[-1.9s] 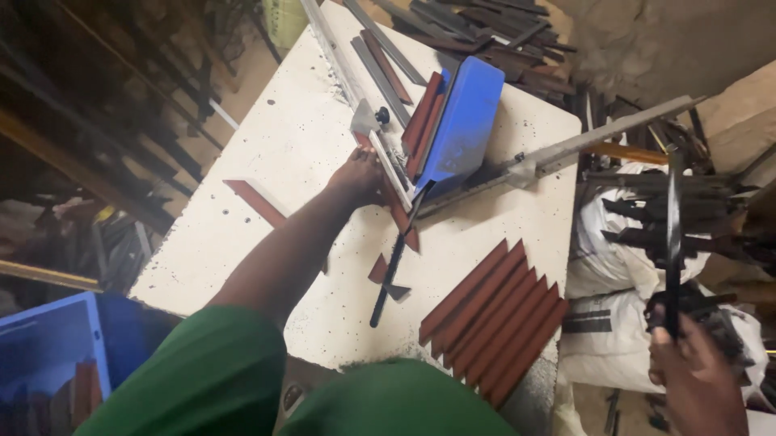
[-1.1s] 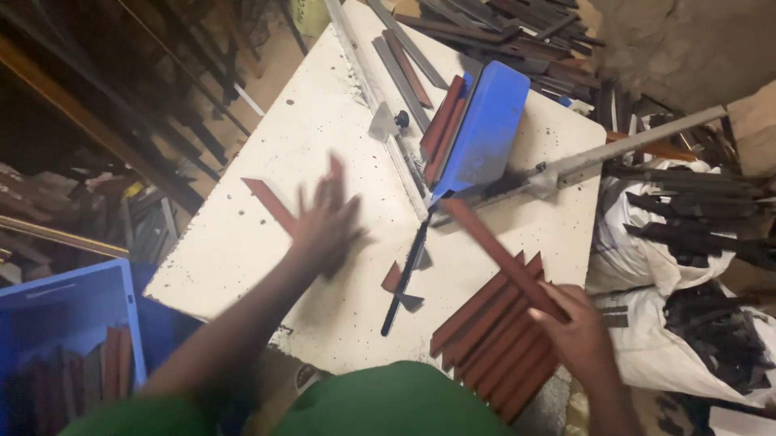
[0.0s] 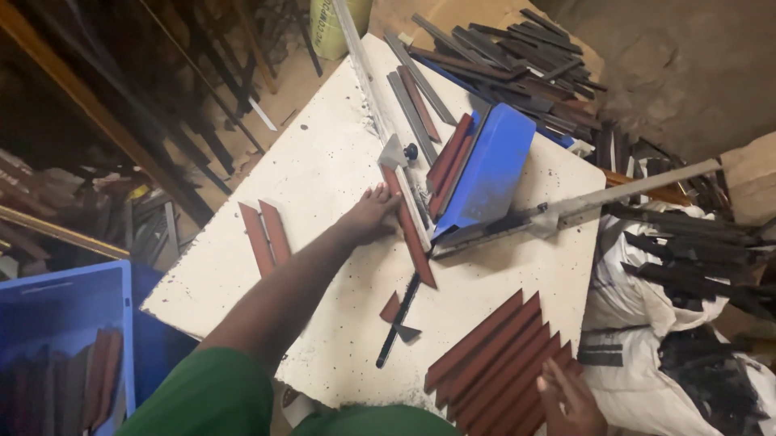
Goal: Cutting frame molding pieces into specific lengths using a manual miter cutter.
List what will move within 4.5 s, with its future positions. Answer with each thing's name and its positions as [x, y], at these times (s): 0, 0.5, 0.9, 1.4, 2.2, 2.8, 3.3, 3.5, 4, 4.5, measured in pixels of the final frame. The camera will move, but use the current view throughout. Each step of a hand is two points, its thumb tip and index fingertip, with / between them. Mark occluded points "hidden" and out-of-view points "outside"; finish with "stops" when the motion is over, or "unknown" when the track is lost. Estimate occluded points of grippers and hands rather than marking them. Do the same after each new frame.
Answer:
red-brown molding strip: [409, 228] [415, 218] [410, 219] [279, 315] [281, 288] stops
red-brown molding strip: [473, 340] [473, 340] [476, 345] [472, 331] [409, 230] [423, 235] [379, 260] [319, 307] [291, 289] [291, 289]
red-brown molding strip: [487, 349] [487, 349] [487, 349] [487, 349] [487, 349] [487, 349] [494, 379] [496, 334] [404, 256] [412, 236]
left hand: [395, 226]/[401, 192] [408, 226]/[404, 172] [402, 225]/[400, 177] [304, 291]/[304, 267] [397, 229]/[407, 206] [418, 231]/[412, 188] [400, 267]/[393, 223] [341, 312]/[342, 270] [406, 262]/[394, 230] [401, 231]/[404, 203]
right hand: [543, 382]/[551, 364] [560, 381]/[569, 363] [514, 308]/[504, 289] [517, 316]/[518, 305] [538, 360]/[540, 346] [569, 382]/[571, 366] [548, 328]/[531, 312] [539, 336]/[533, 312] [464, 312]/[475, 290] [539, 380]/[549, 362]

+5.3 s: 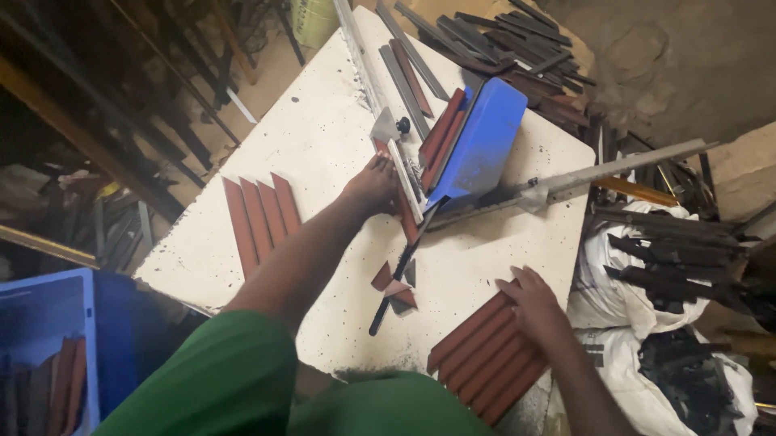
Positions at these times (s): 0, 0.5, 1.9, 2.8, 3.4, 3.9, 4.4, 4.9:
red-brown molding strip: [401, 206] [309, 222] [303, 197] stops
red-brown molding strip: [470, 329] [468, 272] [400, 200] [314, 193] stops
red-brown molding strip: [481, 339] [481, 339] [481, 339] [396, 237] [396, 205] [404, 202] [387, 202] [326, 211]
red-brown molding strip: [490, 352] [490, 352] [490, 352] [490, 352] [490, 352] [490, 352] [489, 351] [419, 249]
left hand: [396, 215]/[392, 165] [327, 245]/[324, 220] [404, 214]/[394, 167] [370, 267]/[363, 233] [382, 212]/[391, 186] [399, 209]/[395, 163] [392, 223]/[390, 181] [356, 259]/[352, 226]
right hand: [517, 304]/[502, 278] [510, 294]/[505, 276] [531, 330]/[541, 309] [439, 288]/[445, 263] [504, 343]/[526, 318] [536, 344]/[554, 324] [532, 317]/[516, 301] [467, 295]/[468, 274]

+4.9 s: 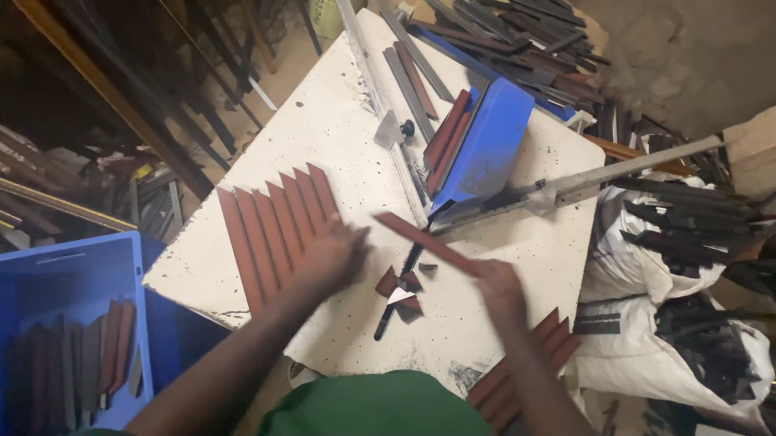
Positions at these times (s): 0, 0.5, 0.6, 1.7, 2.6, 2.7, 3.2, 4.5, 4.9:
red-brown molding strip: [330, 208] [319, 183] stops
red-brown molding strip: [428, 243] [407, 209] [411, 202] [405, 200] [411, 197] [410, 196] [413, 194] [306, 178] [306, 178]
red-brown molding strip: [497, 377] [497, 377] [497, 377] [502, 349] [523, 253] [545, 261] [750, 321] [386, 210] [401, 200]
left hand: [367, 253]/[362, 220] [403, 214]/[407, 189] [395, 202]/[404, 180] [404, 207]/[400, 162] [400, 213]/[398, 164] [400, 211]/[398, 163] [405, 208]/[398, 154] [396, 238]/[387, 207] [393, 208]/[405, 184]
right hand: [484, 285]/[483, 264] [530, 325]/[534, 312] [540, 335]/[545, 322] [544, 328]/[534, 313] [566, 307]/[563, 282] [575, 322]/[582, 292] [719, 381]/[695, 346] [455, 284]/[457, 264] [544, 344]/[547, 330]

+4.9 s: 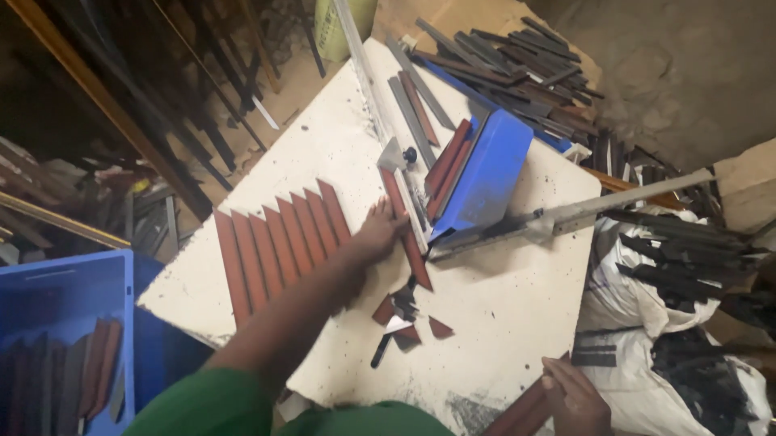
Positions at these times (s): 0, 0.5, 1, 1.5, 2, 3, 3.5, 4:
red-brown molding strip: [407, 231] [410, 227] [411, 222] [356, 260] [341, 226] stops
red-brown molding strip: [524, 403] [524, 403] [524, 403] [516, 350] [397, 254] [409, 224] stops
red-brown molding strip: [536, 414] [536, 414] [536, 414] [536, 414] [536, 414] [536, 414] [536, 370] [484, 293]
left hand: [394, 233]/[407, 210] [407, 237]/[404, 192] [406, 227]/[402, 184] [378, 272]/[374, 238] [403, 270]/[396, 237] [405, 223]/[403, 188] [405, 228]/[402, 190] [401, 239]/[400, 195]
right hand: [546, 379]/[549, 364] [570, 373]/[574, 354] [568, 385]/[548, 357] [541, 365]/[545, 343] [450, 304]/[456, 279] [581, 393]/[586, 370] [567, 384]/[565, 359] [513, 329]/[508, 304]

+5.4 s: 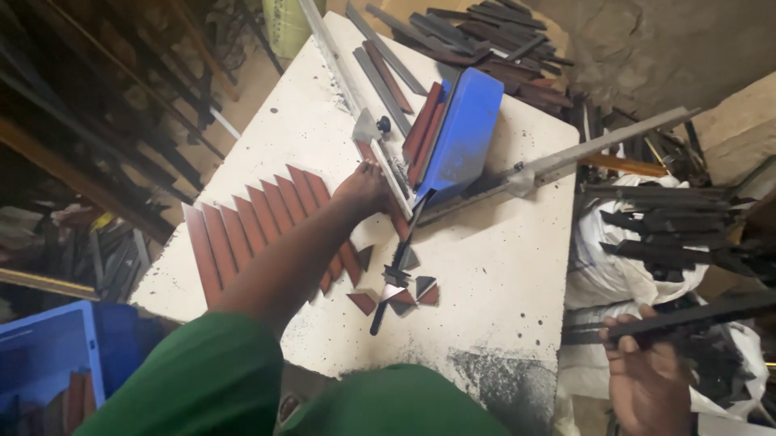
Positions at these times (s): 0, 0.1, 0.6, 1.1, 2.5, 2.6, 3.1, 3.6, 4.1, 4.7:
red-brown molding strip: [201, 257] [201, 257] [201, 257] [201, 257] [201, 257] [201, 257] [201, 257] outside hidden hidden
red-brown molding strip: [221, 252] [221, 252] [221, 252] [221, 252] [221, 252] [221, 252] [221, 252] outside hidden hidden
red-brown molding strip: [239, 243] [239, 243] [239, 243] [239, 243] [239, 243] [239, 243] [239, 243] [9, 415] hidden hidden
red-brown molding strip: [252, 229] [252, 229] [252, 229] [252, 229] [252, 229] [252, 229] [252, 229] [28, 408] hidden hidden
red-brown molding strip: [266, 218] [266, 218] [266, 218] [266, 218] [266, 218] [266, 218] [266, 218] [51, 396] hidden hidden
red-brown molding strip: [279, 211] [279, 211] [279, 211] [279, 211] [279, 211] [279, 211] [279, 211] [78, 382] hidden hidden
red-brown molding strip: [292, 203] [292, 203] [292, 203] [292, 203] [292, 203] [292, 203] [292, 203] [94, 375] hidden hidden
red-brown molding strip: [306, 194] [306, 194] [306, 194] [306, 194] [306, 194] [306, 194] [306, 194] [107, 365] hidden hidden
red-brown molding strip: [320, 191] [320, 191] [320, 191] [320, 191] [320, 191] [320, 191] [320, 191] [150, 342] hidden hidden
red-brown molding strip: [390, 203] [391, 207] [348, 203] [313, 208] [313, 208] [313, 208] [313, 208] [231, 276] hidden hidden
red-brown molding strip: [697, 316] [668, 298] [605, 249] [386, 256] [380, 203] [379, 204] [341, 197] [236, 268] hidden hidden
pile of triangular molding offcuts: [398, 287] [398, 287] [398, 287] [398, 287] [398, 287] [398, 287] [398, 287] [398, 287] [398, 287] [426, 319]
left hand: [387, 210]/[379, 176] [386, 212]/[380, 177] [363, 225]/[359, 197] [368, 265]/[364, 235] [385, 216]/[376, 172] [384, 217]/[376, 170] [376, 219]/[363, 184] [266, 269]/[254, 245] outside outside
right hand: [629, 343]/[642, 312] [611, 340]/[621, 306] [555, 338]/[563, 306] [442, 291]/[444, 266] [581, 347]/[598, 323] [578, 347]/[593, 323] [536, 330]/[541, 307] [501, 274]/[498, 258] [437, 309]/[430, 288] [357, 317]/[361, 285]

